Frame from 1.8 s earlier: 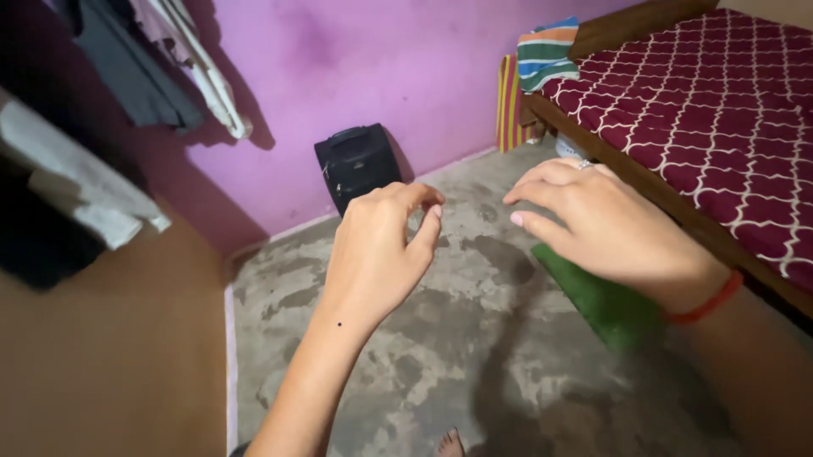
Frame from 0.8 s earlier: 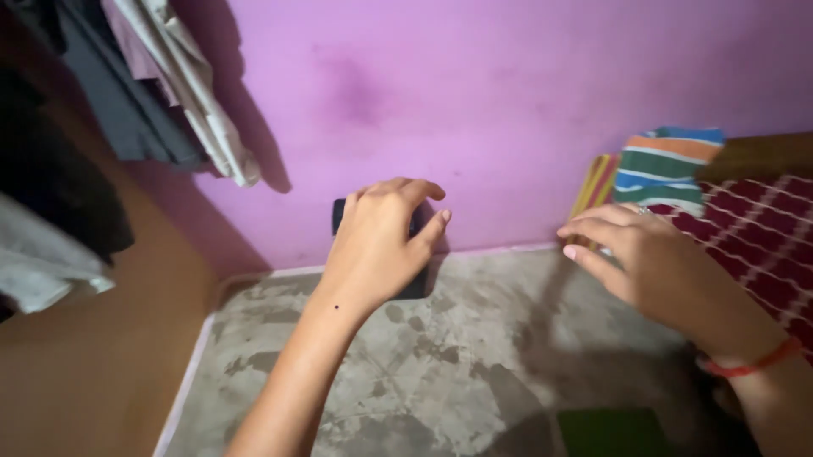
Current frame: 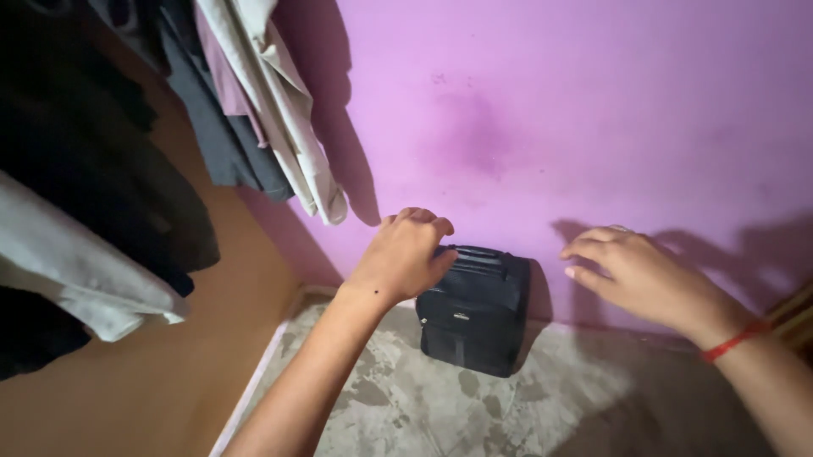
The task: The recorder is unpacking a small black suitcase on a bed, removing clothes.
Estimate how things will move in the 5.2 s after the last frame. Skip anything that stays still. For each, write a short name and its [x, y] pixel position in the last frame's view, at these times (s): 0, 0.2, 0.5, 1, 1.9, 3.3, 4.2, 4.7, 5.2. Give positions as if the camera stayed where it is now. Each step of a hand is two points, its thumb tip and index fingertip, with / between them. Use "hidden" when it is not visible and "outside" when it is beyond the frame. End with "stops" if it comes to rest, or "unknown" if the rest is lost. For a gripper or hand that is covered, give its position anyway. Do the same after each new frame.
small black suitcase: [473, 314] [473, 314] [473, 314] [473, 314] [518, 286] [527, 306] [525, 298] [520, 274] [509, 267]
left hand: [450, 255]/[447, 235] [452, 238]/[449, 221] [461, 222]/[458, 209] [490, 247]/[484, 227] [516, 262]/[519, 242] [526, 264]/[520, 264] [534, 241]/[526, 238] [540, 171]/[535, 165] [531, 181]/[520, 173]
right hand: [567, 271]/[564, 256] [541, 255]/[539, 244] [533, 229]/[530, 218] [520, 249]/[522, 224] [527, 256]/[530, 244] [529, 254]/[531, 259] [547, 241]/[543, 246] [557, 175]/[556, 184] [545, 178]/[552, 192]

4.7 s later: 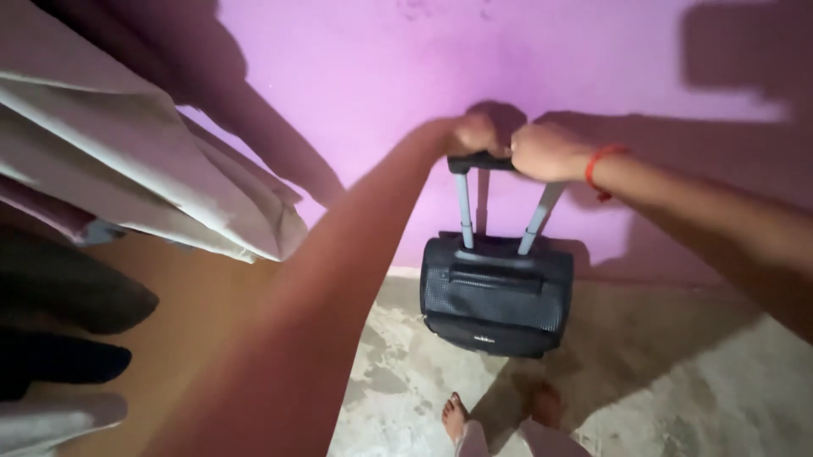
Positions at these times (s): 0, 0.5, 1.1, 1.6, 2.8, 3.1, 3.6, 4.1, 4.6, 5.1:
small black suitcase: [495, 297] [486, 282] [472, 300] [471, 303] [473, 334] [494, 366] [528, 373] [564, 385] [634, 415] outside
left hand: [506, 151]/[501, 142] [502, 161]/[489, 151] [470, 144]/[441, 133] [485, 147]/[497, 149] [518, 182]/[516, 186] [525, 211]/[527, 223] [652, 253]/[651, 257] [655, 288]/[664, 287] [739, 341]/[731, 341] [726, 377]/[703, 349]
right hand: [527, 155]/[530, 165] [515, 158]/[528, 173] [471, 133]/[491, 151] [499, 159]/[508, 168] [565, 228]/[556, 175] [565, 242]/[522, 183] [635, 279]/[625, 230] [648, 309]/[667, 259] [749, 333]/[752, 310] [778, 370]/[762, 352]

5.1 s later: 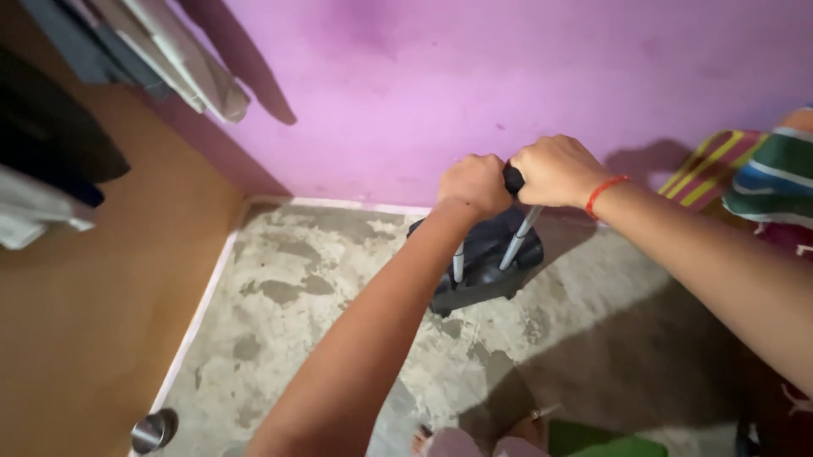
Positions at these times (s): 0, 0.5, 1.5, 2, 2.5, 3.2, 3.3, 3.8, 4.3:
small black suitcase: [480, 260] [492, 289] [507, 360] outside outside outside outside outside outside
left hand: [504, 198]/[498, 185] [510, 219]/[502, 205] [545, 298]/[532, 280] [601, 439]/[582, 411] outside outside outside outside outside
right hand: [531, 190]/[528, 182] [540, 221]/[538, 211] [577, 293]/[573, 280] [636, 429]/[623, 405] outside outside outside outside outside

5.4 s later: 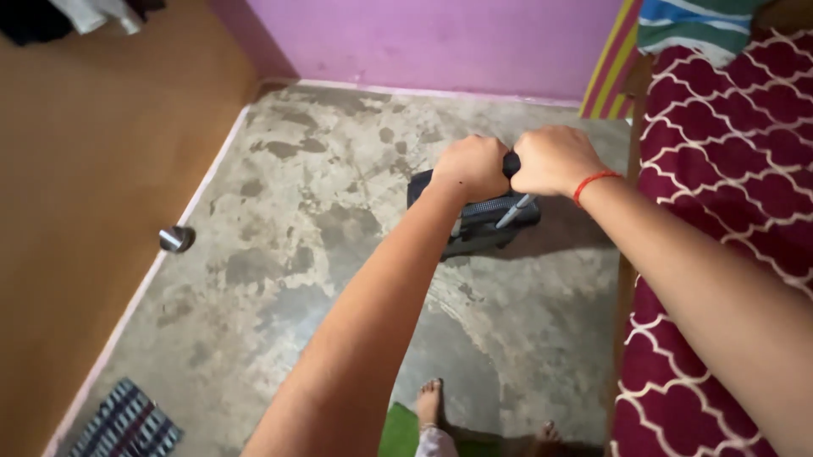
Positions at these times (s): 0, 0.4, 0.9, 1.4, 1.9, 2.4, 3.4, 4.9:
small black suitcase: [474, 213] [459, 196] [452, 195] [457, 198] [473, 216] [495, 279] [534, 390] [528, 376]
left hand: [499, 180]/[499, 172] [494, 173]/[494, 166] [487, 176]/[490, 170] [489, 171]/[492, 165] [524, 217]/[522, 205] [597, 315]/[591, 300] [601, 328]/[572, 288] [590, 330]/[561, 313]
right hand: [526, 176]/[526, 170] [519, 178]/[518, 170] [515, 181]/[516, 172] [514, 177]/[516, 170] [547, 217]/[556, 209] [631, 313]/[629, 302] [607, 312]/[616, 295] [599, 295]/[603, 301]

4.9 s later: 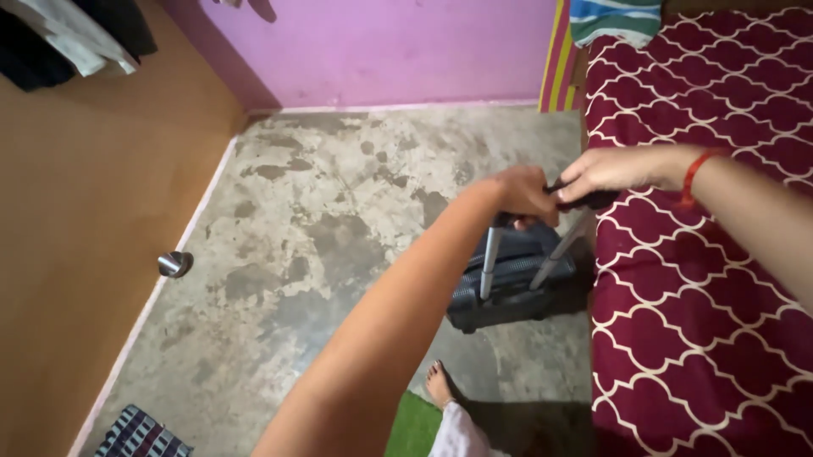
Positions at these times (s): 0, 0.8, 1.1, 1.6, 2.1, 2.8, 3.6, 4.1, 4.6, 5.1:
left hand: [554, 224]/[533, 222] [554, 214]/[540, 202] [560, 205]/[538, 191] [547, 213]/[528, 204] [541, 223]/[527, 223] [523, 230]/[501, 219] [524, 228]/[510, 233] [497, 237]/[487, 230] [501, 231]/[485, 234] [519, 238]/[512, 215]
right hand: [557, 197]/[563, 208] [561, 188]/[569, 206] [552, 182]/[569, 201] [548, 193]/[569, 207] [551, 202]/[567, 217] [515, 179]/[548, 202] [528, 171]/[550, 192] [540, 182]/[537, 193] [543, 186]/[531, 194] [530, 167]/[561, 202]

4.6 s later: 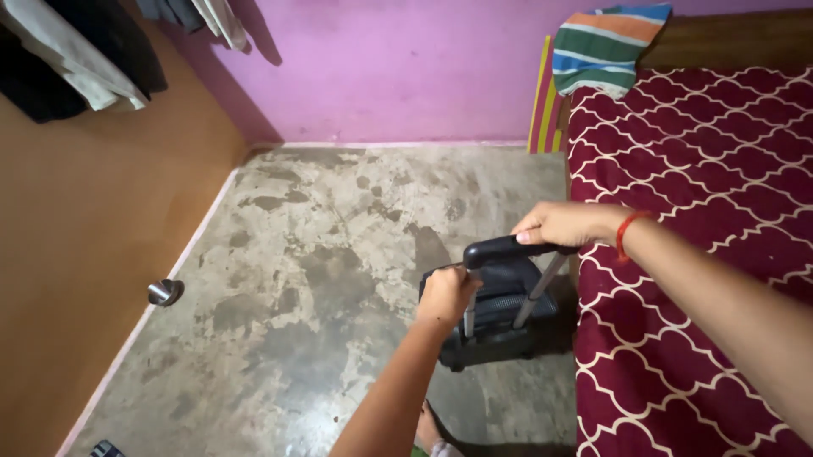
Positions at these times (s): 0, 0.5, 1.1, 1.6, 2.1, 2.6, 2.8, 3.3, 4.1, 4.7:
small black suitcase: [493, 316] [495, 321] [500, 317] [495, 305] [495, 310] [494, 320] [496, 324] [493, 316] [485, 297] [483, 291]
left hand: [480, 279]/[466, 281] [495, 287]/[491, 264] [516, 269]/[499, 264] [522, 273]/[511, 264] [522, 282]/[511, 275] [557, 255]/[506, 267] [553, 261]/[510, 270] [537, 306]/[512, 295] [525, 322]/[511, 313] [523, 322]/[511, 308]
right hand: [519, 238]/[509, 244] [506, 220]/[537, 253] [512, 219]/[527, 227] [517, 224]/[533, 238] [511, 224]/[534, 245] [546, 243]/[539, 254] [546, 245]/[528, 254] [533, 291]/[525, 298] [521, 305]/[519, 311] [516, 306]/[515, 312]

